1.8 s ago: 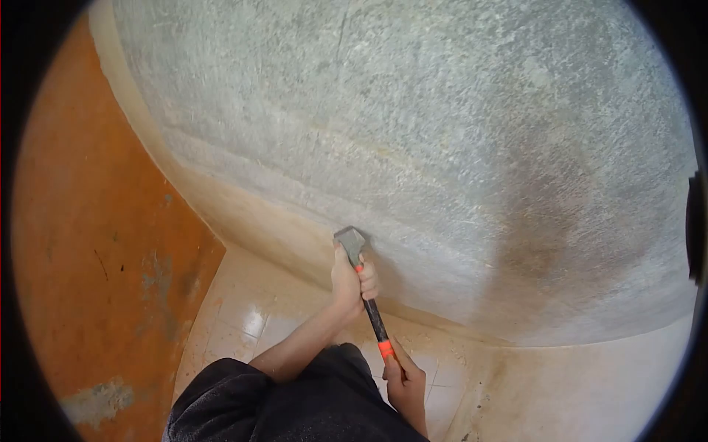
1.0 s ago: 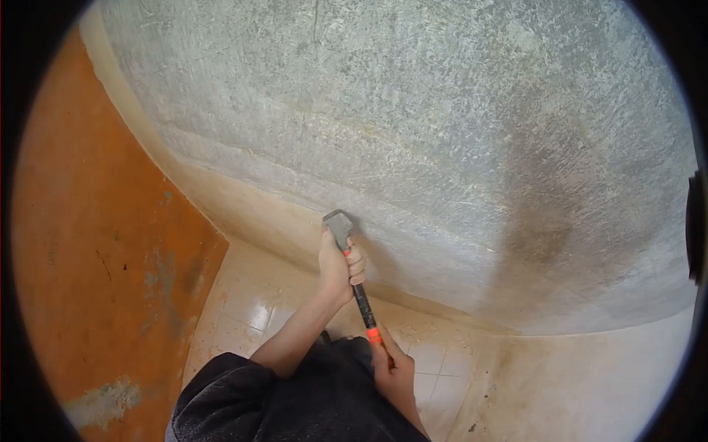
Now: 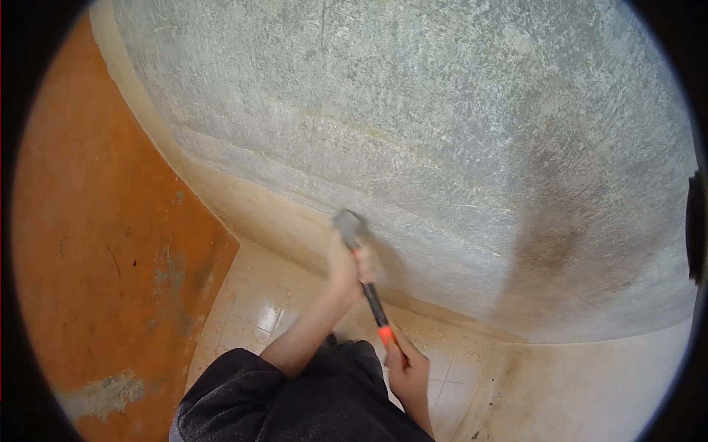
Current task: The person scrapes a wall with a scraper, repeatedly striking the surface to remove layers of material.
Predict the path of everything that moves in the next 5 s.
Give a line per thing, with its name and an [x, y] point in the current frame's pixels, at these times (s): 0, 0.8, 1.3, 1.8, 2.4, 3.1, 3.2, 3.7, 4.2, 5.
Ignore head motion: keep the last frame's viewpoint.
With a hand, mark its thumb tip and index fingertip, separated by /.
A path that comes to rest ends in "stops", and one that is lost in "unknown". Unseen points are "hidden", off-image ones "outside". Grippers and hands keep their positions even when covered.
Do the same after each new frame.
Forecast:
scraper with black and orange handle: [368, 286] [360, 276] [354, 283] [340, 281] [361, 291] [355, 278] [365, 286] [354, 281] [349, 280] [356, 284]
left hand: [335, 224]/[357, 241] [326, 220]/[346, 235] [324, 223]/[346, 242] [316, 219]/[337, 238] [336, 230]/[359, 253] [320, 221]/[343, 238] [330, 226]/[353, 244] [322, 221]/[348, 240] stops
right hand: [390, 346]/[393, 324] [391, 335]/[394, 312] [373, 343]/[378, 324] [349, 341]/[358, 322] [373, 355]/[383, 335] [378, 344]/[380, 322] [388, 351]/[391, 329] [376, 348]/[380, 327] [373, 344]/[377, 323] [377, 349]/[381, 329]

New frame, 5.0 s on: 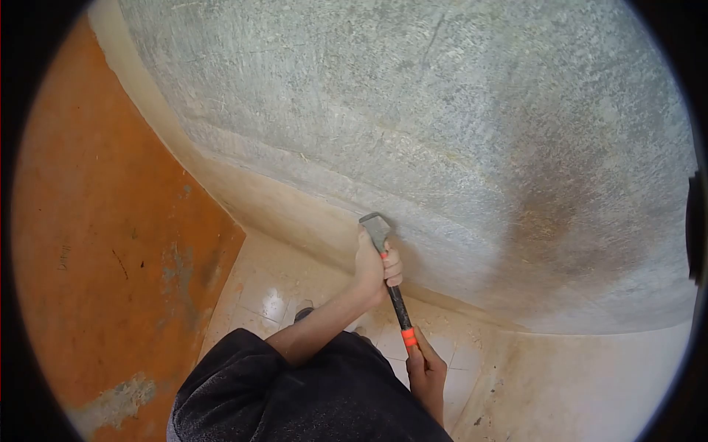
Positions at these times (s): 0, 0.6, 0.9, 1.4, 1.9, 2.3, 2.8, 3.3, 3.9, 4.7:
scraper with black and orange handle: [394, 287] [395, 289] [381, 283] [381, 283] [388, 284] [383, 283] [385, 285] [379, 280] stops
left hand: [359, 225]/[383, 244] [363, 225]/[388, 246] [347, 220]/[371, 239] [347, 220]/[372, 241] [355, 222]/[383, 241] [354, 234]/[383, 249] [353, 234]/[383, 252] [348, 229]/[377, 246] [347, 229]/[374, 246] [344, 220]/[371, 236]
right hand: [413, 349]/[415, 329] [413, 347]/[415, 329] [401, 344]/[404, 325] [404, 346]/[406, 327] [408, 346]/[408, 327] [403, 341]/[403, 321] [400, 345]/[403, 320] [401, 343]/[402, 317] [397, 339]/[398, 315] [401, 337]/[402, 315]

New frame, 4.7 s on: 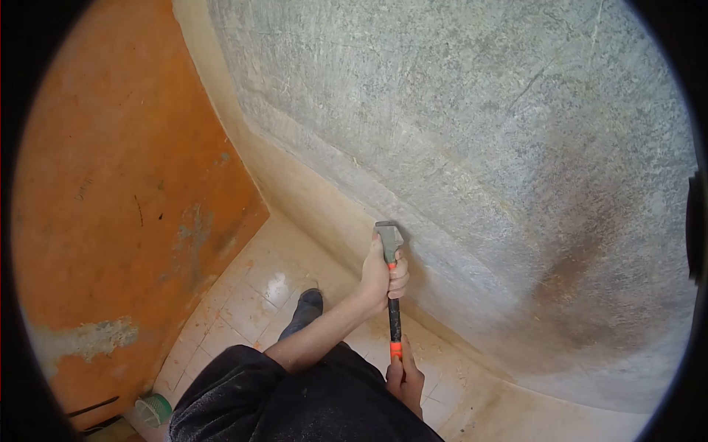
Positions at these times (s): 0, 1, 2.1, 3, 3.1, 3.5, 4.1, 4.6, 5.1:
scraper with black and orange handle: [394, 298] [395, 296] [394, 300] [399, 304] [387, 294] [382, 287] [368, 286] [385, 297] [385, 291]
left hand: [376, 233]/[398, 255] [374, 232]/[396, 252] [379, 234]/[400, 258] [387, 239]/[405, 265] [369, 224]/[387, 248] [362, 222]/[382, 243] [355, 217]/[372, 243] [373, 229]/[391, 255] [368, 225]/[388, 248]
right hand: [398, 359]/[406, 338] [404, 358]/[410, 337] [396, 360]/[405, 337] [398, 364]/[408, 342] [392, 355]/[401, 333] [392, 352]/[398, 329] [371, 354]/[382, 333] [383, 362]/[393, 342] [390, 361]/[398, 336]

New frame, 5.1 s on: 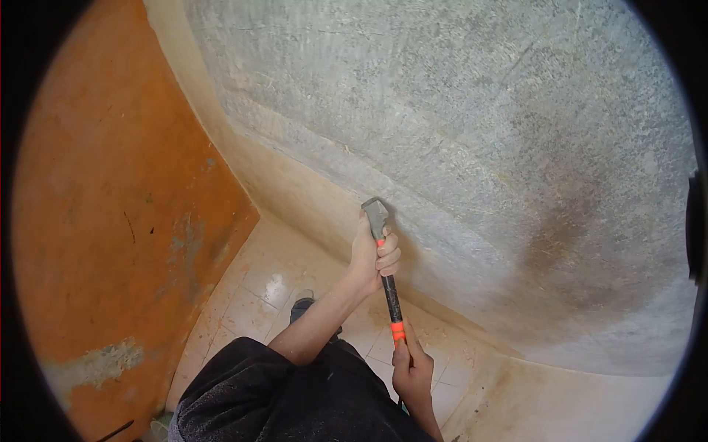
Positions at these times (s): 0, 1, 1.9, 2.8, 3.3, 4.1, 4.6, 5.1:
scraper with black and orange handle: [388, 277] [385, 277] [392, 283] [378, 274] [368, 268] [363, 273] [356, 267] [368, 272]
left hand: [364, 213]/[387, 234] [360, 213]/[383, 234] [372, 216]/[393, 238] [353, 206]/[372, 225] [345, 202]/[367, 223] stops
right hand: [401, 347]/[406, 322] [393, 348]/[401, 326] [400, 349]/[407, 326] [387, 340]/[395, 315] [379, 336]/[388, 312] [374, 330]/[357, 358] [364, 325]/[352, 354] [380, 330]/[364, 359]

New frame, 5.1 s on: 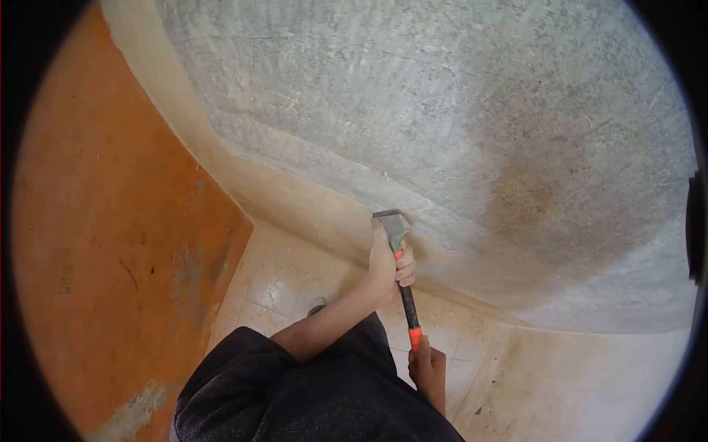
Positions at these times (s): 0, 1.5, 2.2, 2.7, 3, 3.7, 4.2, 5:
scraper with black and orange handle: [405, 286] [390, 274] [391, 281] [386, 280] [387, 278] [393, 279] [387, 272] [374, 268]
left hand: [369, 219]/[397, 243] [353, 207]/[383, 227] [358, 211]/[388, 238] [359, 212]/[386, 234] [354, 211]/[383, 234] [361, 211]/[390, 234] [347, 205]/[377, 225] [341, 200]/[366, 219]
right hand: [422, 336]/[411, 364] [416, 332]/[406, 357] [410, 341]/[398, 365] [405, 334]/[396, 360] [406, 334]/[394, 358] [413, 333]/[404, 357] [412, 328]/[403, 353] [399, 328]/[390, 350]

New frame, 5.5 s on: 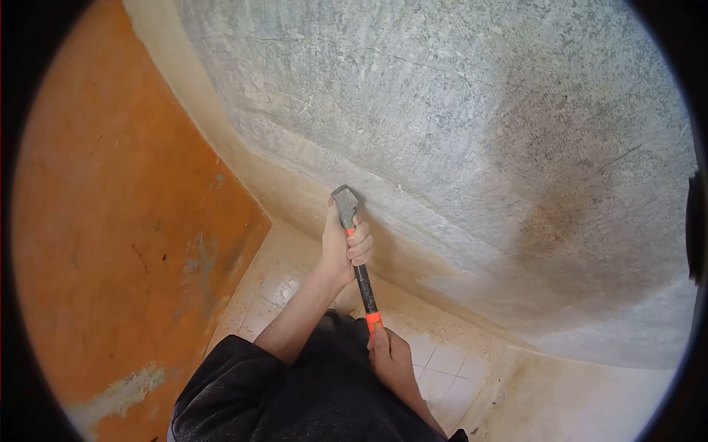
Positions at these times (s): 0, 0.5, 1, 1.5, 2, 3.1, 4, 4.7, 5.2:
scraper with black and orange handle: [361, 269] [375, 270] [362, 270] [370, 284] [376, 279] [337, 263] [321, 246] [309, 244] [294, 234]
left hand: [333, 199]/[358, 221] [340, 200]/[363, 221] [334, 201]/[358, 221] [350, 220]/[371, 242] [343, 212]/[364, 229] [319, 197]/[336, 220] [303, 186]/[319, 203] [291, 183]/[304, 201] [281, 175]/[292, 192]
right hand: [382, 332]/[374, 347] [399, 328]/[393, 347] [382, 335]/[368, 357] [381, 345]/[370, 368] [397, 342]/[389, 362] [349, 331]/[343, 354] [347, 313]/[340, 335] [330, 307]/[322, 334] [312, 292]/[308, 320]

